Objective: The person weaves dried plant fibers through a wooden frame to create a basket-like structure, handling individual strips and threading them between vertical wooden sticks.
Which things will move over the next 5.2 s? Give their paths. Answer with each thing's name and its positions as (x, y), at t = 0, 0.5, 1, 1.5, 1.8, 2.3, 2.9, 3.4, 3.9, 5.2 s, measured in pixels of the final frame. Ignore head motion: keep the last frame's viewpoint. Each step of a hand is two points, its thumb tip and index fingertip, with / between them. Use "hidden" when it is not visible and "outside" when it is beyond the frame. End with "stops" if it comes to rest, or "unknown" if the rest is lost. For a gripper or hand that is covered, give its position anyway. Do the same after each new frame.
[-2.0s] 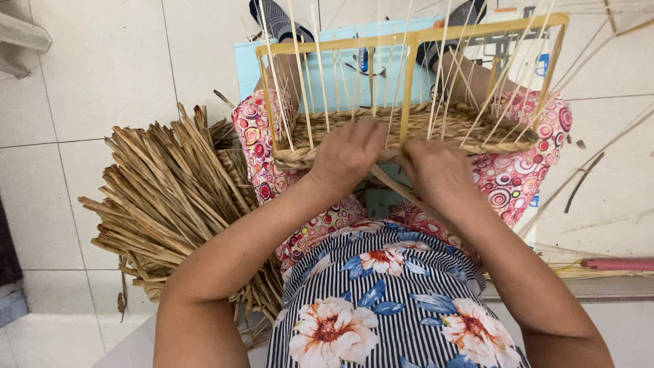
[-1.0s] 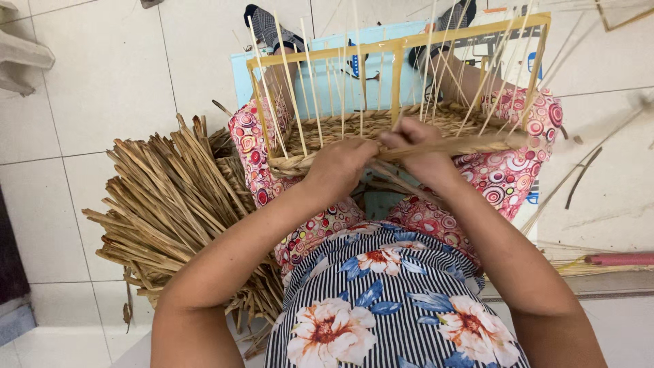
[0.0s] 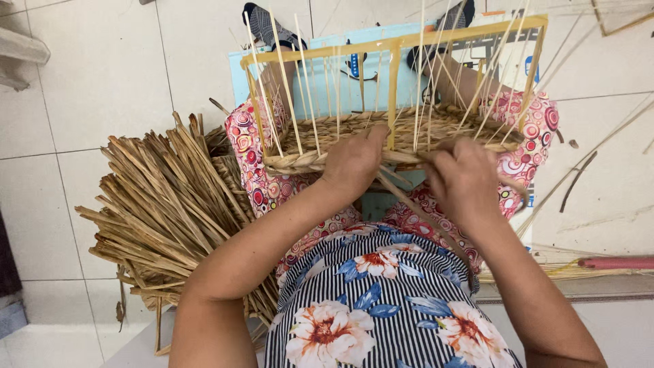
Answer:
woven basket on wooden frame with sticks: (393, 105) (392, 106) (391, 105) (393, 107) (394, 109) (395, 107) (376, 117) (383, 107) (382, 109) (377, 104)
dried fiber strip with dark tip: (419, 210) (496, 122) (416, 99) (388, 69) (408, 113) (417, 110) (482, 175) (490, 171) (491, 166) (434, 226)
tan dried fiber strip: (475, 172) (499, 176) (454, 179) (417, 181) (407, 189) (416, 194) (419, 217) (416, 201) (513, 131) hidden
left hand: (376, 144)/(380, 134) (388, 153)/(382, 147) (382, 145)/(380, 140) (385, 156)/(384, 154) (385, 155)/(378, 140) (399, 163)/(404, 155) (380, 158)/(382, 160) (389, 153)/(392, 151) (392, 157)/(392, 153) (408, 152)/(409, 141)
right hand: (421, 173)/(423, 161) (399, 156)/(411, 150) (401, 132)/(401, 126) (398, 141)/(402, 132) (413, 175)/(421, 174) (435, 163)/(440, 153) (497, 170)/(494, 178) (436, 220)/(447, 204) (410, 158)/(406, 153) (416, 208)/(422, 184)

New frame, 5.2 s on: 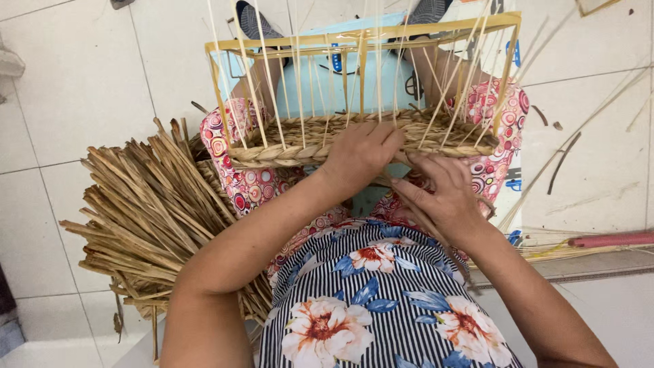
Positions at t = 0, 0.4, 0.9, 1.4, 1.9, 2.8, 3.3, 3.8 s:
woven basket on wooden frame with sticks: (363, 100) (366, 105) (362, 104) (376, 107) (369, 108) (369, 108) (369, 108) (361, 105)
dried fiber strip with dark tip: (424, 220) (481, 140) (478, 153) (464, 146) (491, 149) (491, 149) (491, 149) (499, 154)
tan dried fiber strip: hidden (429, 191) (423, 190) (436, 193) (393, 176) (400, 195) (400, 195) (420, 200)
long pale dried fiber strip: hidden hidden hidden hidden hidden (293, 187) (469, 163) (525, 193)
left hand: (395, 147)/(395, 136) (397, 149)/(392, 148) (389, 157)/(394, 150) (336, 148)/(329, 129) (222, 203)/(213, 201) (208, 172)/(202, 164) (343, 167)/(344, 163) (392, 159)/(391, 152)
right hand: (405, 202)/(410, 178) (416, 157)/(408, 129) (437, 170)/(446, 144) (453, 166)/(468, 168) (376, 206)/(383, 204) (417, 214)/(413, 200) (526, 193)/(542, 167) (433, 176)/(434, 165)

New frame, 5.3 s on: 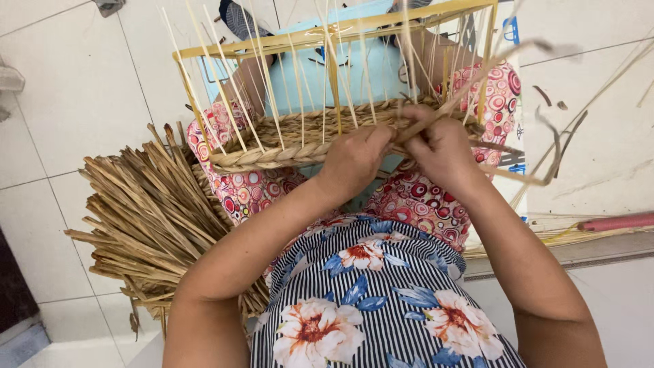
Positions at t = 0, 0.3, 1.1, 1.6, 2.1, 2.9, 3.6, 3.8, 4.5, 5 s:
woven basket on wooden frame with sticks: (341, 97) (342, 94) (337, 93) (335, 93) (334, 96) (327, 94) (328, 93) (329, 92) (325, 96) (323, 94)
tan dried fiber strip: (470, 84) (475, 168) (430, 172) (568, 99) (508, 142) (444, 187) hidden hidden hidden hidden
long pale dried fiber strip: (506, 175) (492, 183) (445, 179) (549, 83) (563, 126) (563, 198) (560, 175) (553, 172) (451, 174) (472, 205)
left hand: (390, 143)/(387, 139) (396, 137)/(397, 129) (405, 134)/(404, 122) (413, 137)/(412, 131) (406, 147)/(410, 140) (416, 134)/(408, 130) (425, 139)/(428, 132) (432, 146)/(425, 139) (426, 137)/(423, 130) (417, 148)/(423, 141)
right hand: (411, 140)/(404, 135) (429, 160)/(418, 152) (441, 155)/(448, 147) (443, 141)/(447, 135) (422, 137)/(424, 121) (462, 157)/(469, 148) (455, 162)/(461, 149) (446, 152)/(449, 137) (453, 147)/(441, 157) (456, 140)/(468, 127)

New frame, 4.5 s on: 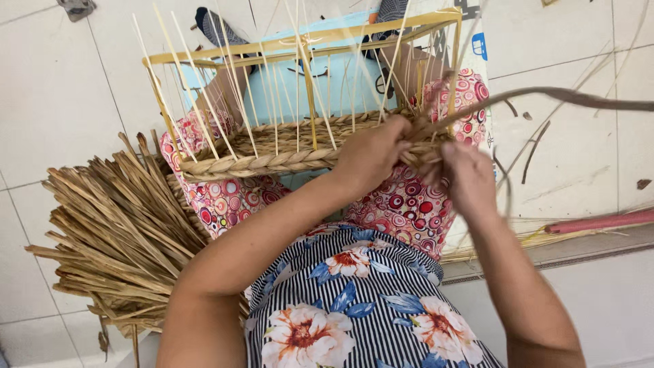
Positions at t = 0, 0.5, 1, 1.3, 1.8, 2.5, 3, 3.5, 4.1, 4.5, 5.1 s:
long pale dried fiber strip: (434, 179) (454, 209) (467, 205) (567, 136) (521, 72) (544, 151) (551, 150) (529, 164) (537, 173) (524, 172) (565, 166)
left hand: (410, 143)/(407, 136) (401, 154)/(407, 147) (423, 140)/(426, 128) (426, 153)/(425, 144) (420, 139)/(420, 134) (434, 128)/(437, 121) (443, 138)/(442, 125) (440, 140)/(435, 128) (442, 139)/(437, 129) (446, 126)/(437, 116) (449, 115)/(463, 79)
right hand: (436, 153)/(424, 162) (438, 146)/(449, 134) (442, 171)/(456, 155) (454, 149)/(462, 146) (450, 135)/(439, 138) (460, 142)/(469, 143) (460, 144)/(470, 138) (456, 120)/(456, 107) (455, 113)/(451, 108) (463, 109)/(465, 109) (505, 121)/(507, 118)

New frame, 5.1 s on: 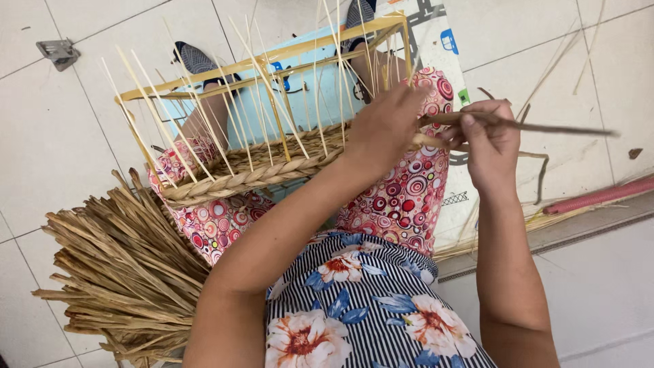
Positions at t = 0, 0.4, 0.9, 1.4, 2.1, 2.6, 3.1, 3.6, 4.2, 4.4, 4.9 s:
long pale dried fiber strip: (521, 154) (484, 149) (444, 140) (428, 95) (379, 66) (359, 64) (287, 226) (264, 301) (399, 151) (366, 202) (383, 200)
left hand: (411, 118)/(416, 83) (417, 131)/(406, 132) (400, 145)/(402, 135) (406, 149)/(409, 138) (394, 112)/(383, 101) (362, 117)/(362, 117) (342, 227)/(356, 219) (375, 183)/(361, 158) (383, 168)/(383, 159) (387, 132)/(386, 136) (397, 146)/(395, 148)
right hand: (468, 116)/(469, 113) (406, 165)/(404, 159) (433, 146)/(427, 149) (419, 116)/(420, 109) (412, 118)/(410, 116) (413, 134)/(415, 124) (407, 125)/(411, 118) (410, 134)/(408, 122) (409, 127)/(410, 118) (406, 132)/(410, 123) (408, 132)/(411, 123)

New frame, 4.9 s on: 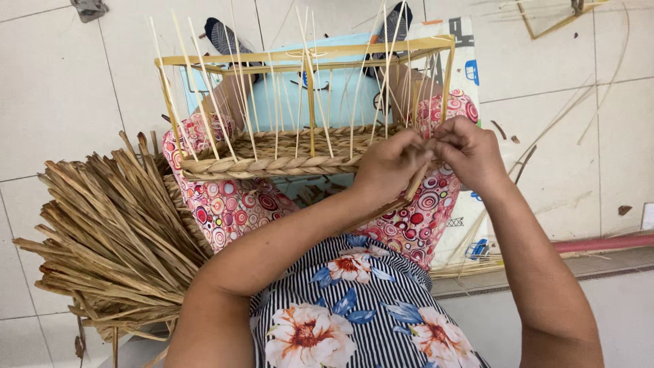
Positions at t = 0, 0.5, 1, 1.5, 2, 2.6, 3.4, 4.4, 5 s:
woven basket on wooden frame with sticks: (310, 110) (309, 111) (343, 110) (320, 108) (330, 111) (316, 109) stops
long pale dried fiber strip: (393, 206) (393, 208) (398, 204) (398, 204) (398, 204) (398, 204) (398, 204) (404, 131) (312, 124)
long tapered dried fiber strip: hidden hidden hidden (109, 198) (270, 184) (299, 169) (310, 172) (304, 176) (349, 209)
left hand: (428, 154)/(423, 156) (404, 157)/(408, 136) (223, 166)/(234, 161) (133, 224)/(130, 226) (232, 202)/(229, 195) (393, 152)/(399, 146) (415, 153)/(414, 143) (393, 155)/(394, 145) (409, 144)/(411, 147)
right hand: (433, 143)/(439, 136) (427, 151)/(423, 143) (443, 130)/(443, 126) (426, 130)/(425, 120) (414, 134)/(410, 118) (463, 116)/(465, 112) (435, 129)/(433, 129) (415, 142)/(420, 137) (424, 151)/(426, 143)

